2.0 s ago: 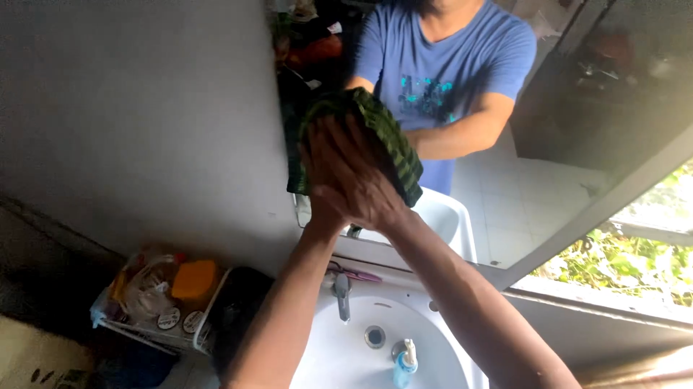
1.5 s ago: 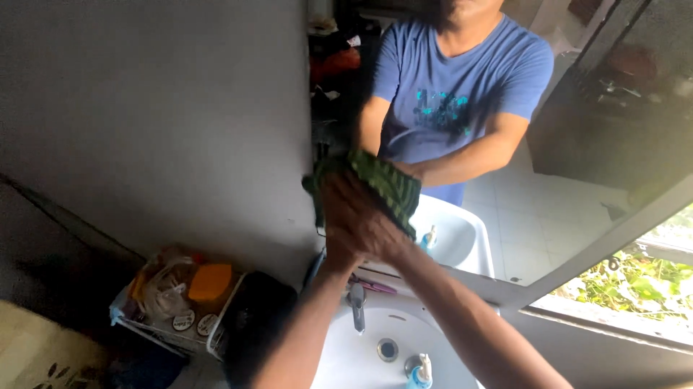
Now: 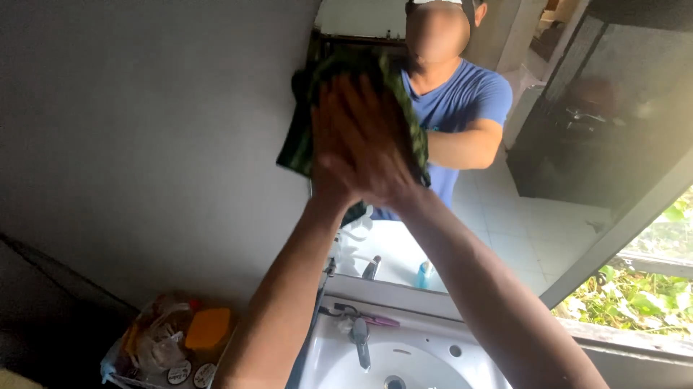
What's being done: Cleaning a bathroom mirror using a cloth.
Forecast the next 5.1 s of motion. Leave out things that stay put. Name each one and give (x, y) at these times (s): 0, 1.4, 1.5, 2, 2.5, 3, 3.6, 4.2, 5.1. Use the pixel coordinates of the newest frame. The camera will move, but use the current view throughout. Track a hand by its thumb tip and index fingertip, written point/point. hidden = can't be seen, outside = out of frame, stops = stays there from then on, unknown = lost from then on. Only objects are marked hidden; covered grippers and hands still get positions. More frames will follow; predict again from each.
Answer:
dark green striped cloth: (355, 124) (377, 176) (376, 185) (379, 200) (388, 175) (405, 153) (419, 167) (432, 168) (451, 203)
left hand: (378, 169)/(359, 147) (402, 192)/(384, 145) (403, 199)/(383, 151) (403, 215)/(385, 168) (413, 189)/(396, 138) (422, 173)/(407, 119) (439, 190)/(429, 136) (455, 194)/(451, 137) (479, 230)/(477, 175)
right hand: (323, 163)/(329, 104) (359, 206)/(370, 153) (360, 216)/(368, 164) (365, 230)/(374, 179) (371, 199)/(382, 143) (378, 180)/(397, 120) (397, 196)/(421, 140) (415, 197)/(440, 142) (437, 228)/(464, 177)

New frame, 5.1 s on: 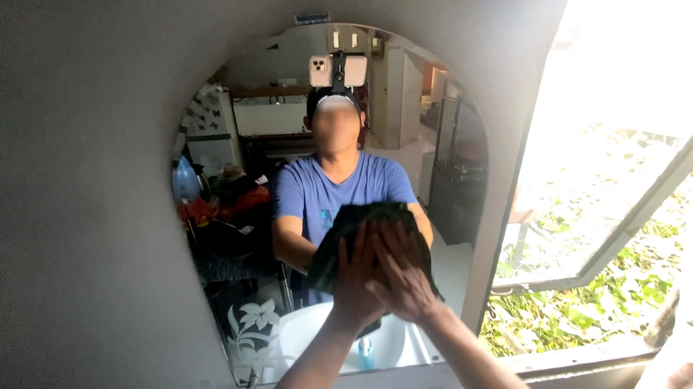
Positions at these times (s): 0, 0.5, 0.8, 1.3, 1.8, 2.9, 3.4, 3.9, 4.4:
dark green striped cloth: (375, 257) (396, 246) (408, 221) (421, 239) (413, 258) (362, 314) (365, 317) (363, 304) (365, 299)
left hand: (403, 275)/(387, 230) (417, 263)/(408, 221) (427, 239)/(420, 193) (443, 261)/(444, 216) (430, 282)/(431, 241) (370, 337)/(374, 307) (371, 338)/(372, 309) (372, 326)/(372, 299) (373, 327)/(376, 300)
right hand: (369, 282)/(379, 234) (389, 270)/(402, 224) (399, 243)/(417, 195) (416, 260)/(440, 215) (408, 283)/(432, 240) (365, 364)/(374, 307) (365, 362)/(373, 308) (363, 346)/(370, 297) (371, 340)/(371, 297)

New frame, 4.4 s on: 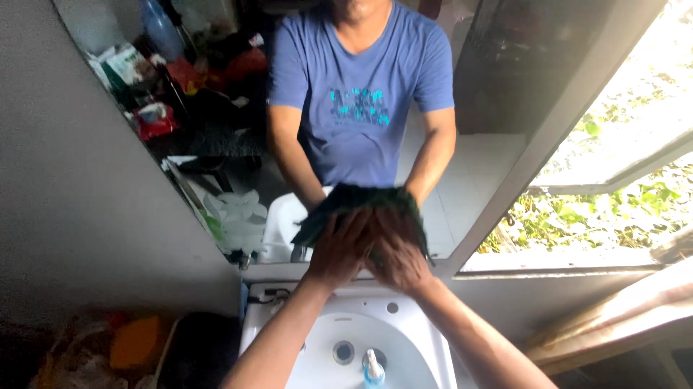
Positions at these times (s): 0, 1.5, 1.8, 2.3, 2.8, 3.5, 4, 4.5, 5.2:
dark green striped cloth: (363, 224) (327, 236) (320, 236) (300, 242) (279, 243) (290, 246) (270, 246) (270, 219) (331, 222)
left hand: (368, 253)/(375, 226) (318, 285)/(290, 254) (308, 275)/(285, 242) (323, 257)/(295, 239) (308, 240)/(272, 231) (313, 254)/(284, 239) (261, 251)/(265, 220) (316, 220)/(275, 203) (367, 243)/(361, 208)
right hand: (364, 266)/(371, 224) (314, 254)/(297, 239) (304, 253)/(284, 236) (308, 277)/(290, 251) (298, 279)/(287, 248) (287, 282)/(288, 247) (255, 279)/(248, 239) (283, 273)/(283, 227) (335, 268)/(351, 222)

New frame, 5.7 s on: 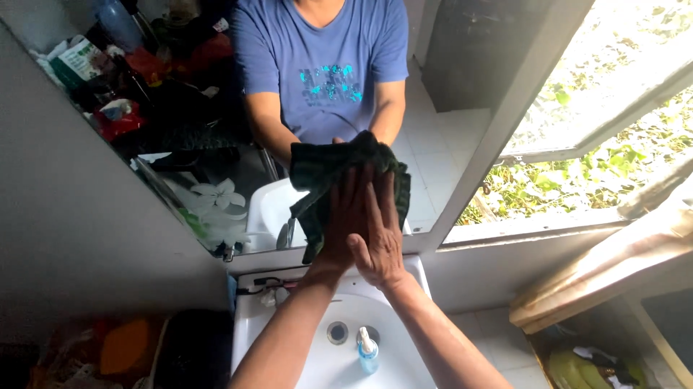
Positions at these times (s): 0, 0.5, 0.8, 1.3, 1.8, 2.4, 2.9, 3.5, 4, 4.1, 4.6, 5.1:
dark green striped cloth: (349, 192) (366, 218) (376, 219) (400, 203) (388, 228) (388, 229) (388, 229) (396, 223) (376, 180) (370, 181) (346, 206) (325, 223)
left hand: (380, 215)/(378, 178) (382, 254)/(383, 222) (389, 259)/(393, 227) (397, 260)/(404, 232) (411, 253)/(420, 221) (415, 243)/(422, 212) (414, 245)/(418, 210) (406, 246)/(412, 213) (403, 215)/(400, 172) (395, 212)/(394, 175) (357, 229)/(358, 201) (339, 244)/(327, 217)
right hand: (348, 238)/(369, 186) (364, 251)/(387, 211) (381, 260)/(404, 218) (402, 252)/(424, 202) (393, 265)/(411, 224) (392, 265)/(412, 225) (389, 269)/(405, 230) (393, 259)/(414, 216) (370, 240)/(390, 184) (363, 240)/(385, 184) (341, 257)/(358, 205) (324, 276)/(328, 227)

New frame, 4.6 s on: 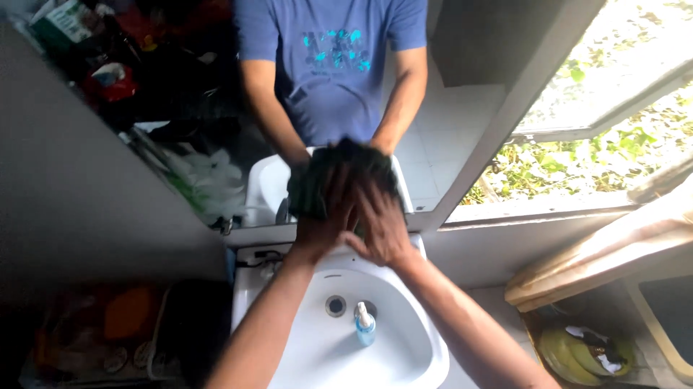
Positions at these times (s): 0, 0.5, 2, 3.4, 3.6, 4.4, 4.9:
dark green striped cloth: (345, 186) (323, 203) (190, 120) (202, 107) (207, 105) outside (206, 55)
left hand: (356, 209)/(358, 181) (337, 224)/(326, 197) (239, 110)/(170, 88) (246, 95)/(184, 61) (243, 88)/(185, 53) outside (243, 35)/outside
right hand: (339, 237)/(358, 185) (321, 256)/(327, 206) (188, 203)/(179, 114) (197, 173)/(193, 84) (200, 170)/(196, 76) (140, 54)/outside (187, 110)/outside

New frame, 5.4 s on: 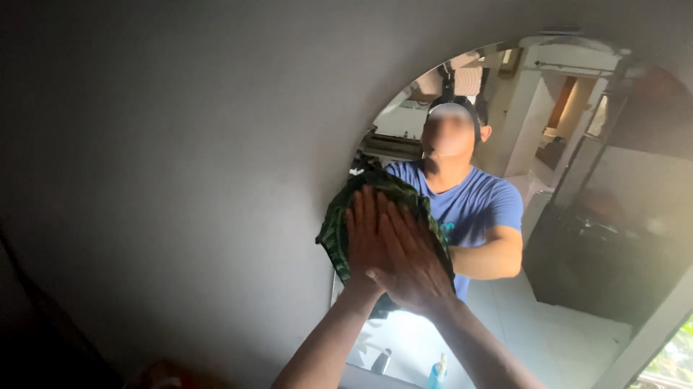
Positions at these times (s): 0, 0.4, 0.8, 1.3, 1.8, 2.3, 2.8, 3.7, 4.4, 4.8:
dark green striped cloth: (383, 236) (388, 194) (392, 190) (406, 171) (415, 164) (427, 156) (429, 168) (460, 183) (480, 168) (479, 185)
left hand: (404, 225)/(381, 192) (417, 184)/(392, 144) (417, 177)/(393, 139) (438, 163)/(413, 118) (439, 159)/(422, 113) (452, 149)/(434, 100) (459, 162)/(442, 113) (492, 175)/(487, 120) (503, 163)/(504, 110) (509, 179)/(510, 122)
right hand: (368, 266)/(389, 214) (373, 216)/(398, 163) (379, 210)/(399, 156) (396, 190)/(420, 137) (402, 184)/(429, 131) (415, 175)/(443, 119) (418, 186)/(450, 131) (452, 191)/(496, 136) (467, 175)/(513, 121) (472, 190)/(520, 138)

